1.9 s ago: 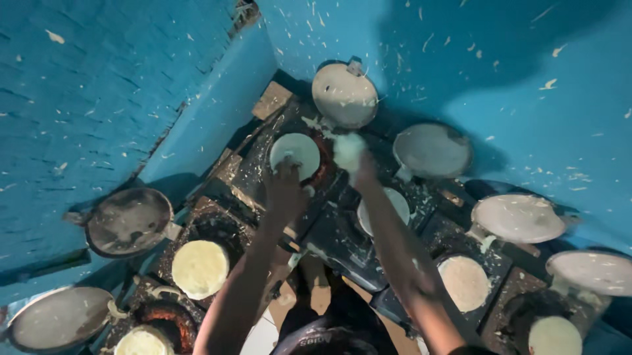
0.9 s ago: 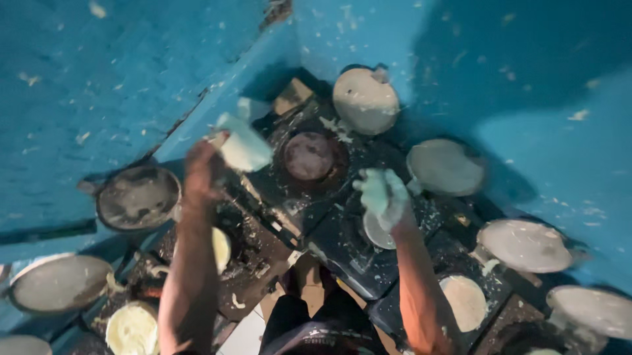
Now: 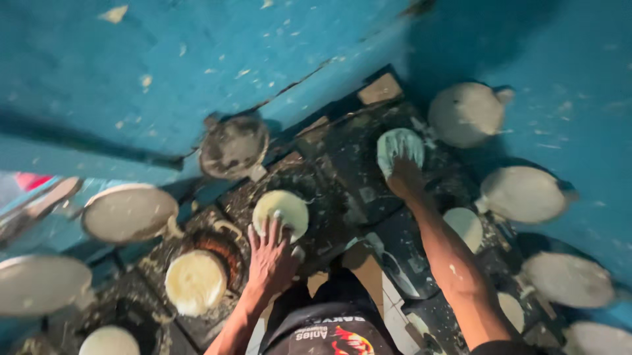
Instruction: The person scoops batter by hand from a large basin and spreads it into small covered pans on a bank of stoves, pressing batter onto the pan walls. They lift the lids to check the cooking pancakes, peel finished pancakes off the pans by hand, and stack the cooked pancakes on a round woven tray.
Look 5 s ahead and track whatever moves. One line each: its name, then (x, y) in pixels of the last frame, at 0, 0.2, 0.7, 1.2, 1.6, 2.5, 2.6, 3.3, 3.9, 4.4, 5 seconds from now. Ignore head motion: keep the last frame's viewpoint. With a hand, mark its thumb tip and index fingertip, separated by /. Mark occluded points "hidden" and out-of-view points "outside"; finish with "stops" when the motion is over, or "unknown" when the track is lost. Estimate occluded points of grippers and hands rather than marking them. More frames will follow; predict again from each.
stack of thin pancakes: (280, 215) (280, 216) (273, 216) (272, 217) (276, 210) (201, 272) (202, 273) (200, 271) (198, 269) (134, 276) (116, 339)
lump of sticky dough: (400, 148) (405, 144) (399, 140) (427, 147) (415, 172) (289, 208) (291, 203) (271, 214) (284, 221) (303, 257) (199, 271)
left hand: (295, 257)/(289, 230) (289, 250)/(287, 224) (280, 259)/(278, 227) (270, 250)/(274, 228) (264, 225)/(264, 204) (211, 304)/(205, 284) (210, 303)/(206, 283) (218, 306)/(205, 283) (216, 299)/(203, 281) (125, 305)/(110, 293) outside/(124, 351)
right hand: (393, 159)/(398, 149) (392, 159)/(396, 163) (384, 142)/(391, 131) (433, 138)/(433, 131) (428, 160)/(420, 154) (285, 212)/(284, 193) (285, 194)/(284, 172) (259, 222)/(251, 205) (282, 218)/(279, 203) (302, 231)/(288, 233) (191, 288)/(176, 267)

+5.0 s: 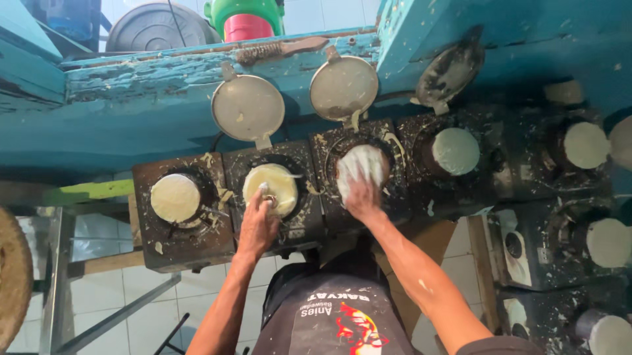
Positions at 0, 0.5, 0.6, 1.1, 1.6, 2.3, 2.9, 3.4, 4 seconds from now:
stack of thin pancakes: (271, 189) (270, 186) (270, 188) (267, 189) (268, 189) (172, 153) (177, 186) (176, 191) (174, 192)
lump of sticky dough: (361, 168) (348, 180) (372, 165) (369, 156) (399, 161) (314, 197) (281, 185) (292, 178) (303, 172)
left hand: (275, 220)/(273, 202) (287, 212)/(275, 190) (286, 218)/(274, 193) (284, 224)/(272, 200) (285, 219)/(276, 198) (175, 185)/(166, 168) (198, 211)/(183, 191) (197, 226)/(184, 200) (192, 227)/(181, 200)
right hand: (345, 179)/(345, 155) (343, 182)/(342, 158) (361, 166)/(361, 146) (359, 153)/(360, 144) (412, 139)/(398, 138) (309, 202)/(303, 192) (280, 174)/(286, 151) (280, 177)/(289, 155) (299, 162)/(315, 144)

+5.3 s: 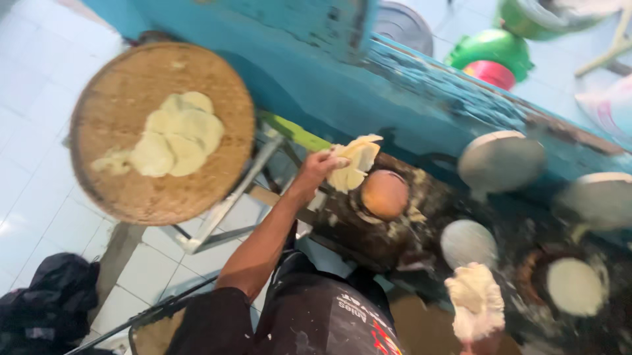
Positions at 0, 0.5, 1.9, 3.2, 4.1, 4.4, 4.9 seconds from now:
stack of thin pancakes: (353, 163) (103, 106) (143, 128) stops
lump of sticky dough: (474, 296) (375, 234) (338, 222) (363, 216) (366, 242) (374, 261) (397, 261)
clump of pancake scraps: (113, 163) (113, 163) (113, 163) (113, 163) (196, 195) (211, 196) (189, 196)
left hand: (342, 163)/(344, 160) (79, 116)/(96, 107) (140, 134)/(126, 113) (138, 135)/(127, 116) (192, 207)/(181, 186) (208, 205)/(209, 191) (150, 167)/(137, 155)
right hand: (502, 290)/(471, 270) (398, 215)/(376, 205) (340, 192)/(329, 189) (353, 193)/(343, 181) (392, 245)/(371, 216) (401, 254)/(378, 227) (417, 240)/(402, 226)

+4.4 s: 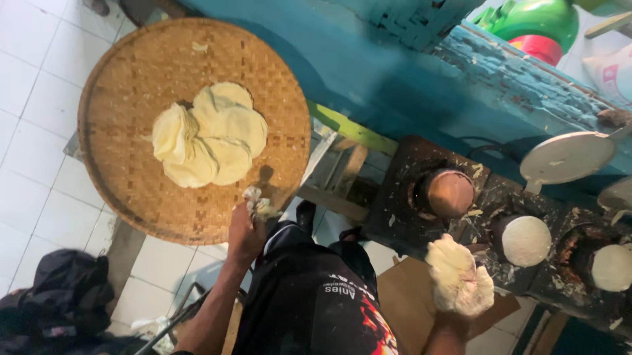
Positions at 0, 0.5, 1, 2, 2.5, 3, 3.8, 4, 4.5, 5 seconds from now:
stack of thin pancakes: (174, 134) (174, 134) (178, 130) (179, 128) (175, 127) (172, 134) (160, 139) (160, 139) (177, 137) (176, 139)
lump of sticky dough: (455, 273) (466, 264) (466, 259) (432, 222) (277, 129) (274, 159) (308, 171) (317, 173) (319, 187) (354, 193)
clump of pancake scraps: (261, 206) (239, 208) stops
left hand: (257, 216)/(257, 200) (186, 178)/(166, 165) (162, 128)/(153, 101) (170, 137)/(151, 116) (164, 138)/(146, 113) (172, 159)/(151, 140) (222, 185)/(218, 158) (226, 196)/(226, 181) (197, 158)/(165, 150) (183, 165)/(157, 162)
right hand: (486, 267)/(455, 237) (487, 244)/(469, 228) (483, 245)/(471, 232) (415, 217)/(418, 205) (282, 115)/(262, 115) (268, 140)/(259, 145) (307, 153)/(297, 154) (318, 157)/(304, 158) (317, 172)/(304, 173) (369, 182)/(346, 177)

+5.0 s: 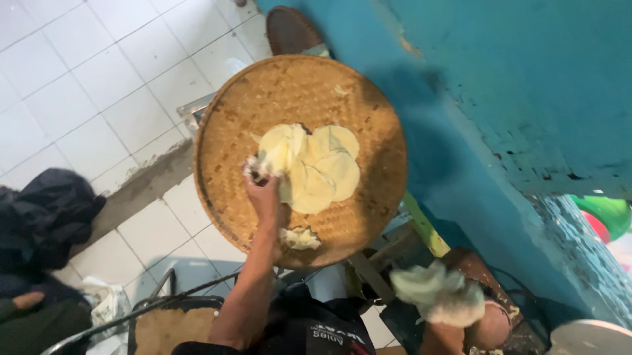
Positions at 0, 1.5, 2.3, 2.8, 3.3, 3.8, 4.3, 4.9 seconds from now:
lump of sticky dough: (434, 289) outside outside outside outside outside (483, 318) (499, 327)
left hand: (275, 174)/(253, 159) outside outside outside outside (424, 352)/(438, 337) (377, 314)/(384, 307) (433, 300)/(438, 296)
right hand: (455, 287)/(432, 270) outside outside outside outside outside/(493, 346) (480, 317)/(500, 307) (518, 326)/(516, 311)

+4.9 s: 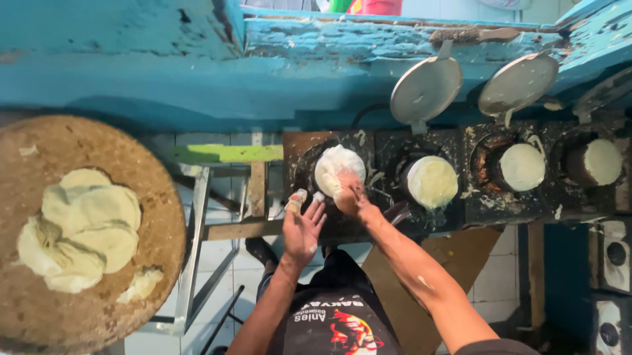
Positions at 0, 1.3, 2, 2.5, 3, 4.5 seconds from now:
lump of sticky dough: (340, 170) (467, 257) outside outside hidden hidden
left hand: (290, 204)/(303, 192) (354, 263)/(359, 253) (511, 330)/(514, 331) outside outside outside
right hand: (347, 155)/(341, 144) (504, 246)/(473, 242) outside outside outside outside

